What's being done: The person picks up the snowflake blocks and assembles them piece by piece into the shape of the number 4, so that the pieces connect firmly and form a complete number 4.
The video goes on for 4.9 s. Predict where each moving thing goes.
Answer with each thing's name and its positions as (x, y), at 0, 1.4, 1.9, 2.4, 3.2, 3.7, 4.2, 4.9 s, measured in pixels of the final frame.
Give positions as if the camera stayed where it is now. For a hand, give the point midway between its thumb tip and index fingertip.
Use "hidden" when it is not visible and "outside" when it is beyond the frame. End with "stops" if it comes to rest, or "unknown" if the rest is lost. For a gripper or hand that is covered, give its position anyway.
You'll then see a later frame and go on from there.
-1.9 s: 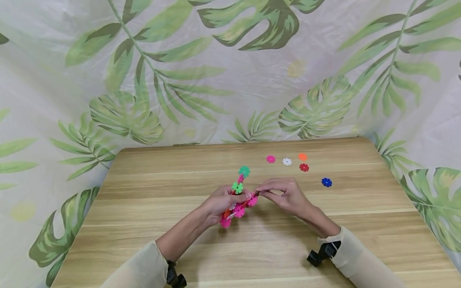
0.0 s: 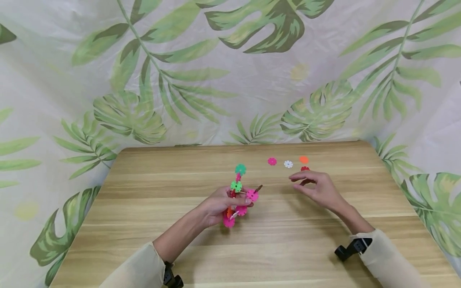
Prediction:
blue snowflake block: hidden (326, 185) (326, 184) (316, 181) (293, 178) (279, 181) (271, 181) (267, 183)
right hand: (282, 183) (318, 184) (316, 185) (307, 180) (285, 178) (271, 181) (264, 181) (259, 182)

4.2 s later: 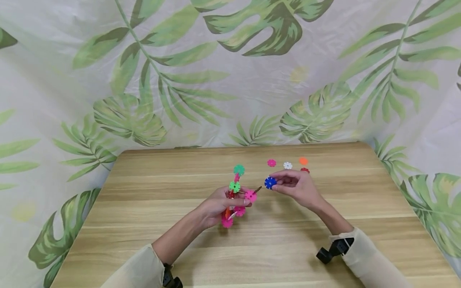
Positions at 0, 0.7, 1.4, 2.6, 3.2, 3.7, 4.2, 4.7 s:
blue snowflake block: (270, 182) (266, 184) (264, 185) stops
right hand: (263, 183) (258, 184) (256, 185) (254, 187) stops

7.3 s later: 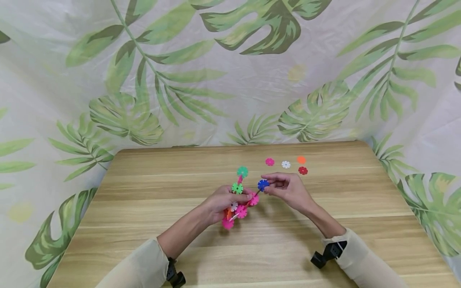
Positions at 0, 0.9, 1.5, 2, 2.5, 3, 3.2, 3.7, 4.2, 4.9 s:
brown snowflake block: (258, 193) (254, 190) (254, 189) (253, 190) (253, 192) (253, 191) (252, 190) (253, 187) (254, 186) (254, 183)
blue snowflake block: (263, 185) (260, 184) (261, 183) (259, 184) (260, 185) (259, 184) (259, 183) (259, 180) (260, 179) (259, 175)
red snowflake block: (303, 170) (303, 170) (303, 170) (303, 170) (301, 170) (302, 170) (302, 170) (297, 175) (284, 182) (268, 193)
right hand: (254, 184) (279, 175) (292, 170) (295, 169) (293, 171) (292, 171) (292, 172) (287, 176) (276, 182) (260, 193)

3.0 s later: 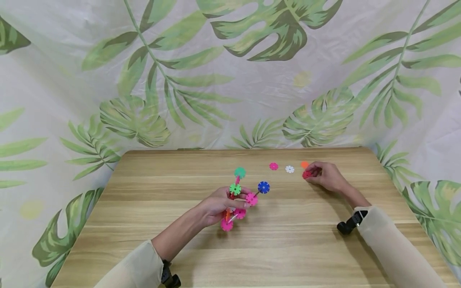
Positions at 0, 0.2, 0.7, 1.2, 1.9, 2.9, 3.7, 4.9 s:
brown snowflake block: (258, 194) (257, 193) (258, 190) (259, 189) (259, 186) stops
blue snowflake block: (264, 187) (264, 186) (264, 183) (264, 182) (264, 178) stops
red snowflake block: (307, 174) (307, 174) (301, 179) (289, 185) (274, 195) (268, 194) (267, 193) (264, 193)
left hand: (243, 198) (243, 198) (243, 196) (243, 194) (245, 191) (247, 190) (249, 190) (244, 189)
right hand: (296, 176) (296, 176) (291, 180) (280, 186) (265, 196) (259, 194) (258, 194) (263, 195)

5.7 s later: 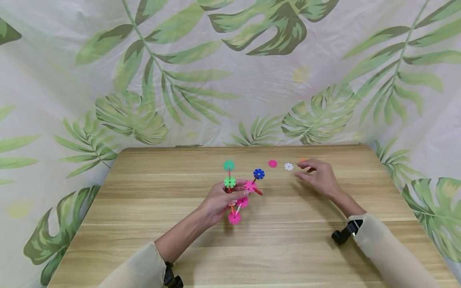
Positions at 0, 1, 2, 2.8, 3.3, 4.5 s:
orange snowflake block: (303, 162) (304, 162) (305, 163) (298, 171) (289, 176) (269, 190)
right hand: (287, 170) (295, 162) (295, 164) (288, 171) (279, 177) (260, 190)

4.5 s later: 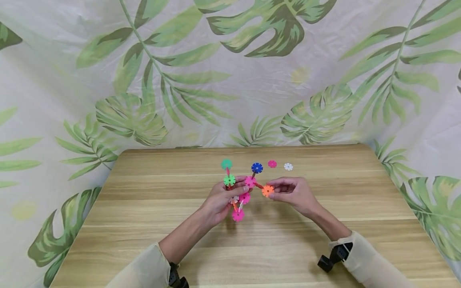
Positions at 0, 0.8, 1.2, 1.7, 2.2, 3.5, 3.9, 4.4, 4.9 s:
multicolored snowflake block assembly: (238, 190) (238, 190) (239, 190) (241, 190) (239, 189) (236, 193) (235, 195) (235, 197) (233, 198)
brown snowflake block: (254, 175) (254, 175) (253, 175) (255, 175) (254, 175) (252, 180) (253, 184) (253, 186) (252, 188)
blue snowflake block: (257, 168) (256, 168) (256, 168) (258, 168) (258, 168) (257, 173) (258, 178) (259, 180) (257, 183)
red snowflake block: (259, 186) (259, 186) (258, 187) (260, 186) (259, 185) (256, 191) (256, 195) (254, 198) (253, 200)
orange snowflake block: (268, 190) (266, 190) (266, 191) (266, 190) (266, 189) (263, 196) (261, 201) (260, 204) (258, 207)
left hand: (239, 182) (240, 184) (240, 184) (242, 183) (242, 181) (237, 187) (237, 190) (237, 191) (235, 193)
right hand: (260, 190) (257, 190) (257, 190) (257, 189) (258, 186) (280, 166) stops

